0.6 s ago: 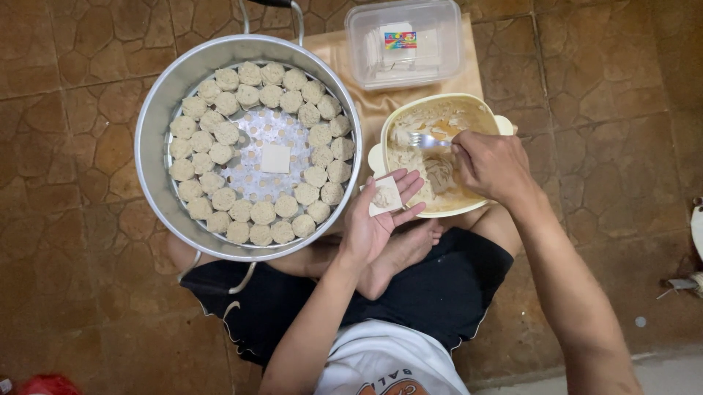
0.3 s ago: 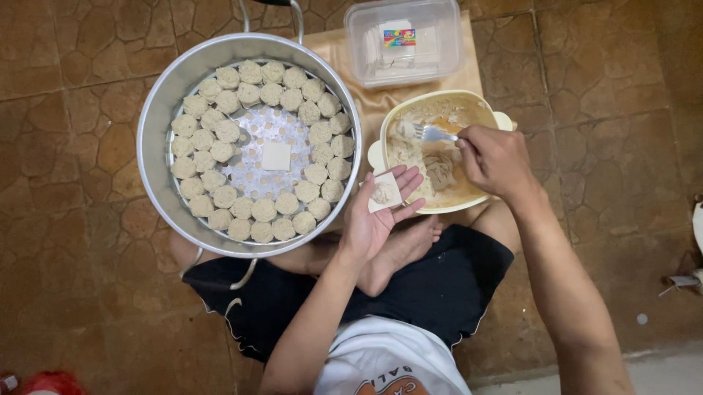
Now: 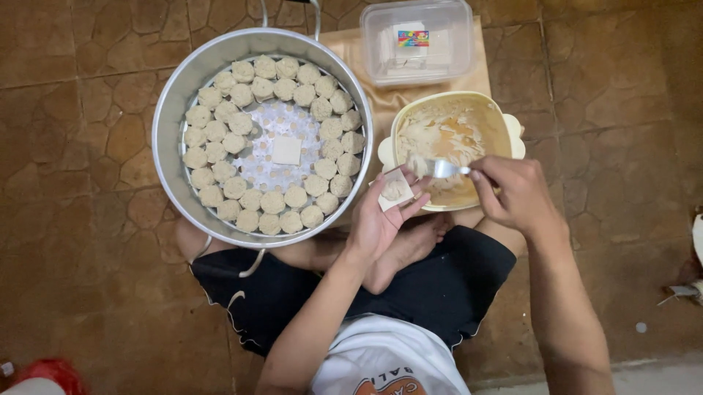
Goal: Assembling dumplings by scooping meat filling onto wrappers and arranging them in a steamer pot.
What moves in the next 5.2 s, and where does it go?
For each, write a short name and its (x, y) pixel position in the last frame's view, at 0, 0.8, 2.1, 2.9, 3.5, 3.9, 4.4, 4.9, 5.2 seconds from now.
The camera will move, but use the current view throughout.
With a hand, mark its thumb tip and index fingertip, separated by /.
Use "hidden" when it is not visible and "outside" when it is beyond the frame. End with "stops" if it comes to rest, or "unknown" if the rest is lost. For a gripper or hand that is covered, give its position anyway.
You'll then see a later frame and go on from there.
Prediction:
metal fork: (453, 169) (429, 201) (423, 201) (414, 214) (432, 211) (431, 205) (429, 206) (430, 216) (429, 214)
square dumpling wrapper with filling: (394, 190) (386, 201) (371, 202) (367, 200) (384, 206) (383, 205) (386, 208) (380, 211) (378, 210)
left hand: (380, 174)/(407, 165) (374, 193)/(397, 169) (356, 194)/(381, 167) (351, 194)/(376, 168) (371, 197)/(403, 180) (373, 200)/(393, 173) (377, 196)/(404, 178) (364, 200)/(394, 173) (363, 201)/(394, 173)
right hand: (478, 171)/(469, 175) (456, 201)/(453, 203) (455, 206)/(449, 203) (455, 217)/(441, 204) (464, 203)/(462, 202) (469, 206)/(471, 213) (458, 220)/(459, 208) (460, 215)/(458, 211) (462, 213)/(465, 211)

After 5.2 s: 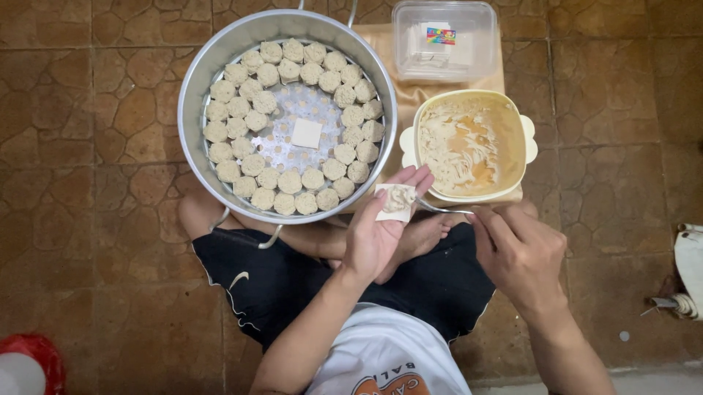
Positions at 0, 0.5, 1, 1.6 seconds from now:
left hand: (382, 190)/(412, 167) (383, 192)/(410, 169) (390, 191)/(417, 171) (396, 197)/(418, 174)
right hand: (477, 210)/(479, 208) (473, 210)/(471, 205) (475, 212)/(476, 206) (483, 233)/(473, 223)

